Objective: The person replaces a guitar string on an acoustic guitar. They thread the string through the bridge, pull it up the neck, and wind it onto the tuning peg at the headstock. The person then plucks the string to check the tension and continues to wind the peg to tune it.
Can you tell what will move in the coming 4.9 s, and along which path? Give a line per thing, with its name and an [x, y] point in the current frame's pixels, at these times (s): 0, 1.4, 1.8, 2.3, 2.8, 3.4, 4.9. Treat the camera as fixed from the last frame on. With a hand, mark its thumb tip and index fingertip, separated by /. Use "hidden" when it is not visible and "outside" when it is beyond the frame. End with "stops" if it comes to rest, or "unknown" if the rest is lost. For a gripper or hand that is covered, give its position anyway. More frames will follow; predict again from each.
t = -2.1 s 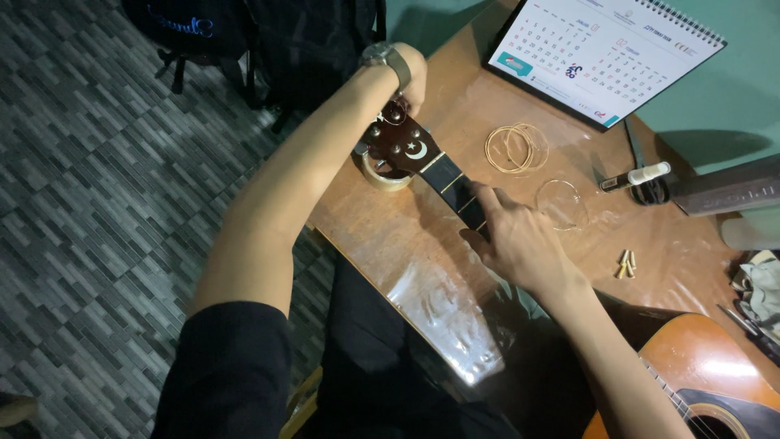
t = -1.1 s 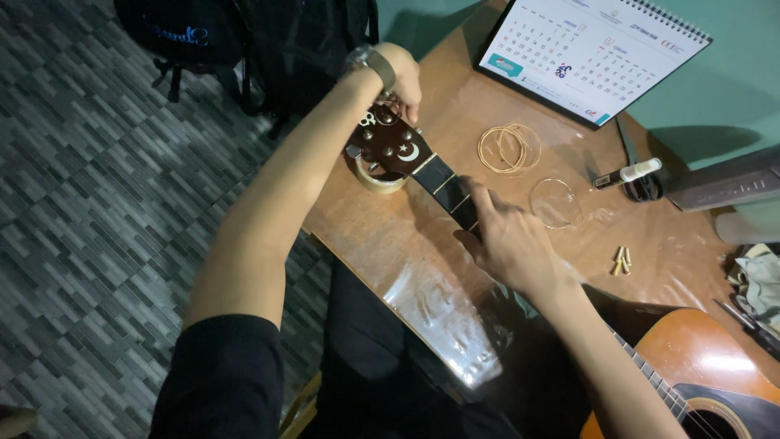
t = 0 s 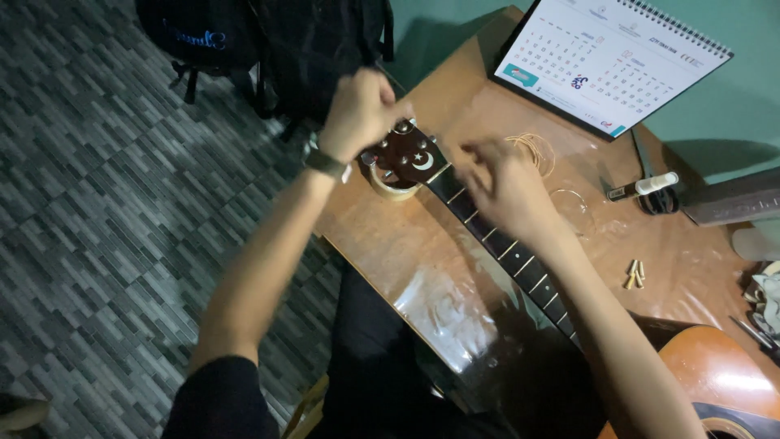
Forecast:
thin silver guitar string: [570, 212] [570, 212] [570, 212] [570, 212] [570, 212] [570, 212] [609, 361]
left hand: [415, 103]/[395, 106] [383, 99]/[388, 96] [397, 104]/[394, 102] [392, 122]/[391, 112] [392, 130]/[398, 99] [397, 111]/[398, 106] outside/[575, 394]
right hand: [459, 168]/[462, 145] [401, 120]/[397, 112] [411, 117]/[409, 104] [429, 128]/[427, 122] [404, 112]/[401, 106] [408, 118]/[404, 112] [666, 372]/[663, 384]

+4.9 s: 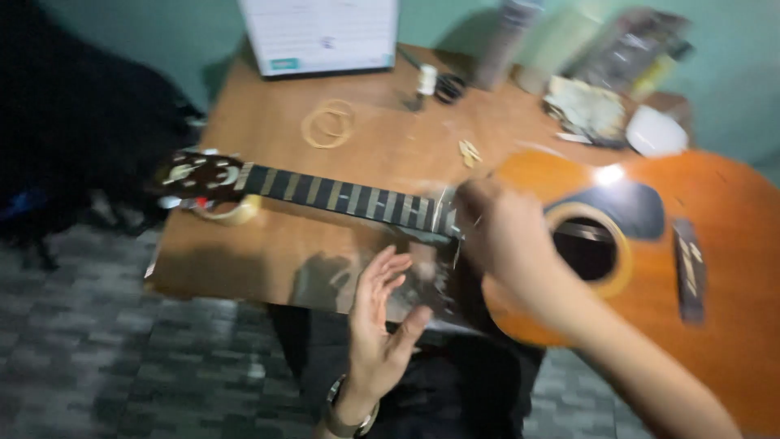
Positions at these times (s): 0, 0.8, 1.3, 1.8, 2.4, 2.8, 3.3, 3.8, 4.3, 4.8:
thin silver guitar string: [451, 226] [460, 411] [481, 406] [489, 413] [494, 415] [492, 401] [493, 392] [497, 383] [506, 394] [516, 436]
left hand: [420, 313]/[399, 264] [438, 383]/[446, 404] [463, 387]/[482, 394] [475, 405]/[483, 425] [469, 416]/[498, 414] [480, 417]/[498, 386] [472, 404]/[499, 370] [485, 407]/[501, 365] [503, 432]/[506, 405] outside/[496, 426]
right hand: [460, 204]/[464, 214] [507, 437]/outside [529, 401]/[518, 403] [522, 402]/[514, 387] [516, 399]/[504, 389] [520, 393]/[507, 381] [524, 391]/[509, 378] [533, 389]/[519, 373] [548, 388]/[531, 381] [562, 424]/[542, 414]

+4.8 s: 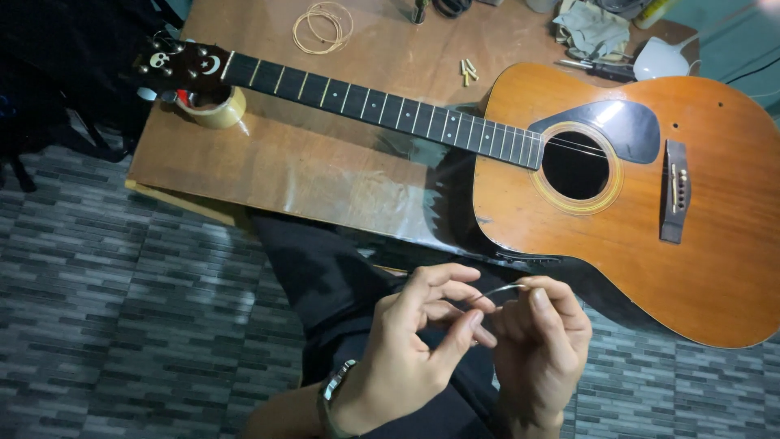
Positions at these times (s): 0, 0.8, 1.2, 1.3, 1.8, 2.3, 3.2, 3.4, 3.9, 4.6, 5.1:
thin silver guitar string: [494, 305] [505, 320] [489, 294] [496, 288] [508, 280] [491, 264] [488, 264] [511, 273] [520, 275] [527, 275] [494, 280]
left hand: [482, 315]/[477, 280] [496, 315]/[477, 331] [461, 282]/[466, 289] [460, 299]/[466, 302] [508, 344]/[507, 328] [489, 309]/[480, 306] [493, 331]/[490, 316] [501, 338]/[488, 319] [498, 340]/[487, 320] [491, 329]/[481, 317] [488, 335]/[484, 327]
right hand: [538, 295]/[520, 287] [526, 312]/[517, 302] [542, 280]/[530, 274] [551, 269]/[537, 262] [545, 265]/[527, 264] [531, 262]/[517, 257] [528, 256]/[514, 255] [555, 268]/[541, 262] [564, 274]/[550, 265] [570, 275]/[558, 266] [537, 290]/[532, 288]

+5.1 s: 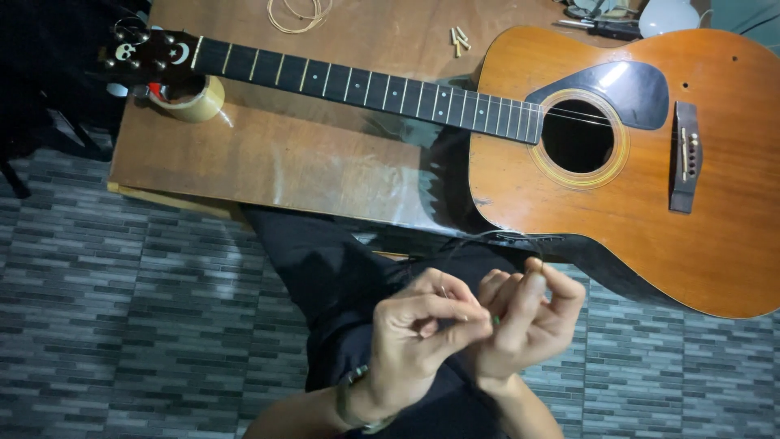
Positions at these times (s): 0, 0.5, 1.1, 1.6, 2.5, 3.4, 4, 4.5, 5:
thin silver guitar string: [490, 268] [472, 284] [469, 270] [462, 273] [447, 285] [442, 282] [444, 274] [434, 279] [433, 288]
left hand: [486, 327]/[480, 319] [447, 280]/[409, 289] [465, 295]/[454, 292] [440, 295]/[438, 265] [421, 266]/[414, 268] [375, 309]/[387, 326] [449, 321]/[456, 318] [428, 275]/[421, 276] [423, 269]/[424, 257]
right hand: [536, 276]/[531, 274] [533, 287]/[522, 282] [511, 274]/[505, 271] [505, 266]/[493, 264] [487, 274]/[475, 271] [486, 258]/[474, 253] [476, 248]/[464, 246] [450, 263]/[453, 248] [463, 246]/[457, 254]

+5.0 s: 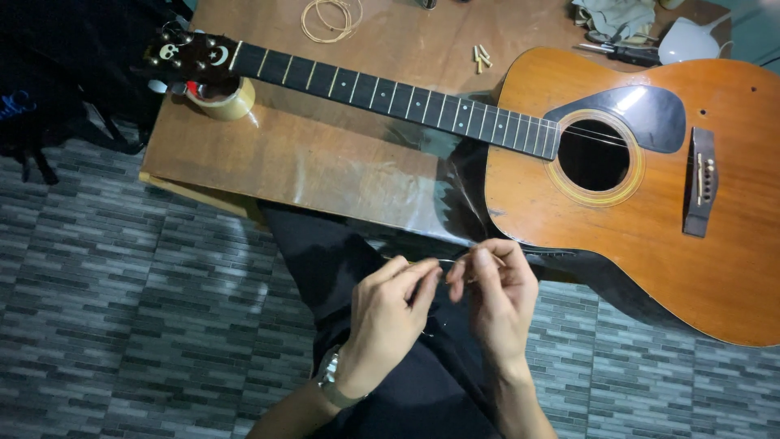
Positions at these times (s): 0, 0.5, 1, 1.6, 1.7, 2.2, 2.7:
thin silver guitar string: [446, 290] [434, 292] [451, 277] [445, 272] [447, 265] [455, 247] [473, 253]
left hand: [437, 272]/[438, 260] [423, 256]/[434, 271] [438, 258]/[446, 238] [427, 265]/[442, 243] [407, 253]/[432, 238] [363, 223]/[375, 238] [309, 213]/[317, 215]
right hand: [478, 252]/[470, 259] [461, 289]/[445, 284] [472, 255]/[484, 248] [466, 240]/[457, 247] [512, 226]/[498, 224] [572, 261]/[572, 254] [721, 281]/[714, 273]

